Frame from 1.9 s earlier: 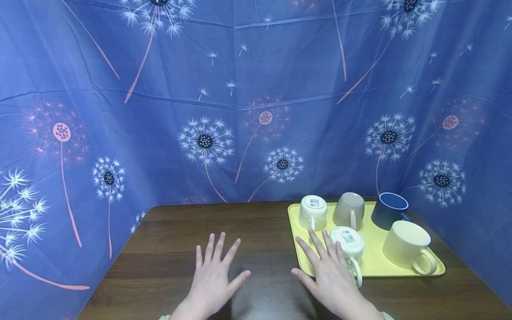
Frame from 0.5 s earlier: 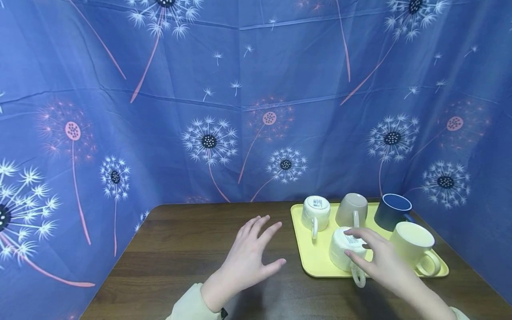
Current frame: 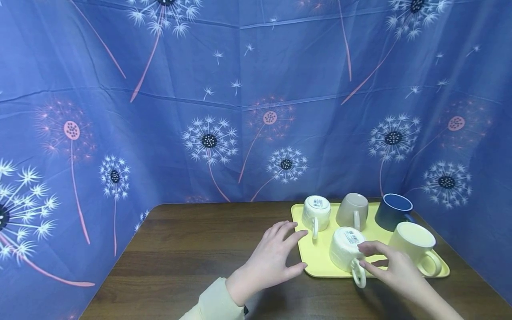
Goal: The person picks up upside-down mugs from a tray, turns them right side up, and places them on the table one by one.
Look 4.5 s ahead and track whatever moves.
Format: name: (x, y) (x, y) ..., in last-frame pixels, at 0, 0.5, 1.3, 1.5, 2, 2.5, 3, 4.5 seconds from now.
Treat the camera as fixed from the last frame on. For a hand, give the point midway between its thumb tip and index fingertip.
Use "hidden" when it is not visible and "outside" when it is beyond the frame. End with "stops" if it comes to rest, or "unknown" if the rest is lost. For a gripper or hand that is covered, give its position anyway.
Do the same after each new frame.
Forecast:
white embossed mug: (348, 248) (348, 248) (348, 248) (348, 246) (345, 242) (344, 238) (341, 239) (334, 252)
left hand: (312, 251) (324, 251) (339, 258) (339, 257) (339, 254) (339, 251) (337, 247) (330, 234)
right hand: (367, 259) (368, 268) (367, 284) (368, 281) (367, 268) (368, 259) (375, 250) (355, 233)

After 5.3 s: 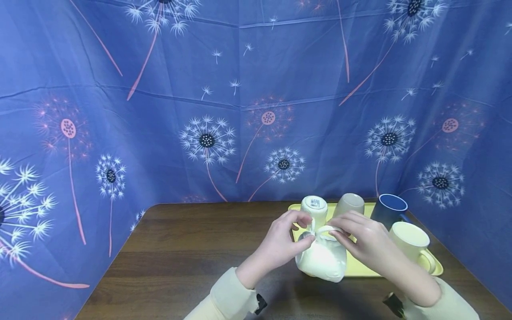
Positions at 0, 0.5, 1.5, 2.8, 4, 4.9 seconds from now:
white embossed mug: (322, 257) (316, 261) (303, 263) (296, 259) (296, 259) (303, 264)
left hand: (318, 232) (317, 238) (304, 241) (291, 237) (285, 241) (284, 248)
right hand: (336, 232) (325, 234) (309, 233) (308, 235) (300, 234) (293, 246)

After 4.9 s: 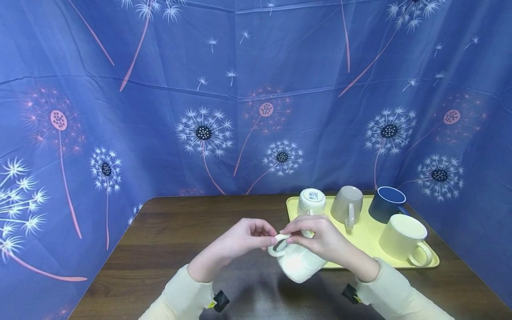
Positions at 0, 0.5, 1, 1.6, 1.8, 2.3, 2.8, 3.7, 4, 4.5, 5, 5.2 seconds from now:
white embossed mug: (300, 260) (301, 262) (301, 260) (300, 250) (296, 240) (286, 221) (272, 212) (259, 206) (256, 205) (252, 202) stops
left hand: (281, 243) (286, 252) (288, 254) (287, 252) (283, 248) (273, 236) (266, 228) (258, 220) (257, 217) (256, 213) stops
right hand: (290, 241) (289, 245) (290, 245) (292, 238) (298, 231) (323, 215) (357, 205) (405, 213) (414, 219) (429, 233) (434, 242) (432, 248)

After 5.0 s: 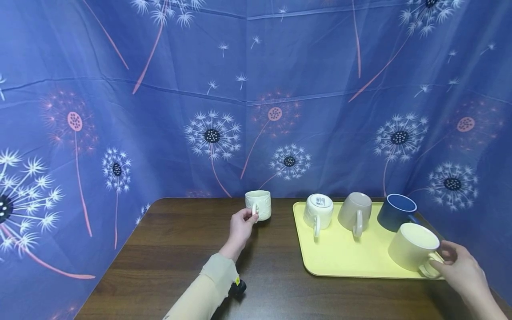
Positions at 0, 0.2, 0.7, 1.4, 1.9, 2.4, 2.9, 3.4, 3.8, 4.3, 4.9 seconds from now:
pale yellow mug: (414, 247) (414, 247) (414, 247) (414, 247) (414, 247) (409, 244) (408, 242) (409, 242) (407, 244) (402, 244) (394, 243)
left hand: (262, 216) (262, 216) (263, 219) (268, 231) (267, 232) (264, 231) (262, 227) (261, 225) (262, 225) (264, 225) (268, 227)
right hand: (446, 253) (445, 259) (441, 269) (439, 278) (441, 277) (443, 268) (443, 261) (441, 257) (437, 254) (433, 252) (426, 246)

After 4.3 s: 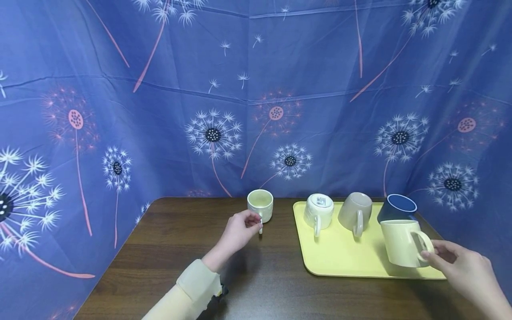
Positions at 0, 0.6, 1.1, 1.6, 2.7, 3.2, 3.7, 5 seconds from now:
pale yellow mug: (404, 244) (397, 242) (384, 241) (368, 242) (345, 243) (335, 249) (326, 254) (307, 259)
left hand: (266, 224) (269, 227) (270, 223) (271, 222) (290, 221) (308, 229) (316, 234) (307, 243)
right hand: (434, 252) (427, 246) (413, 237) (395, 231) (360, 227) (347, 229) (335, 234) (316, 241)

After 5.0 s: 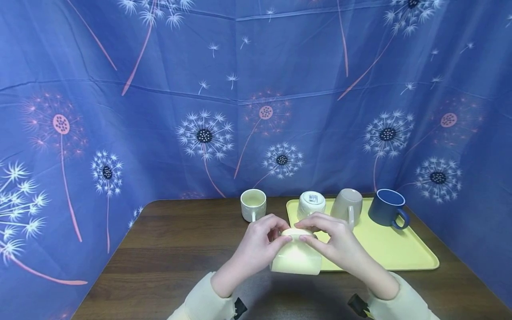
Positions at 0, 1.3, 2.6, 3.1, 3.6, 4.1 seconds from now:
left hand: (295, 238) (284, 234) (282, 242) (287, 247) (291, 254) (291, 255)
right hand: (304, 235) (304, 232) (296, 235) (294, 238) (294, 243) (294, 243)

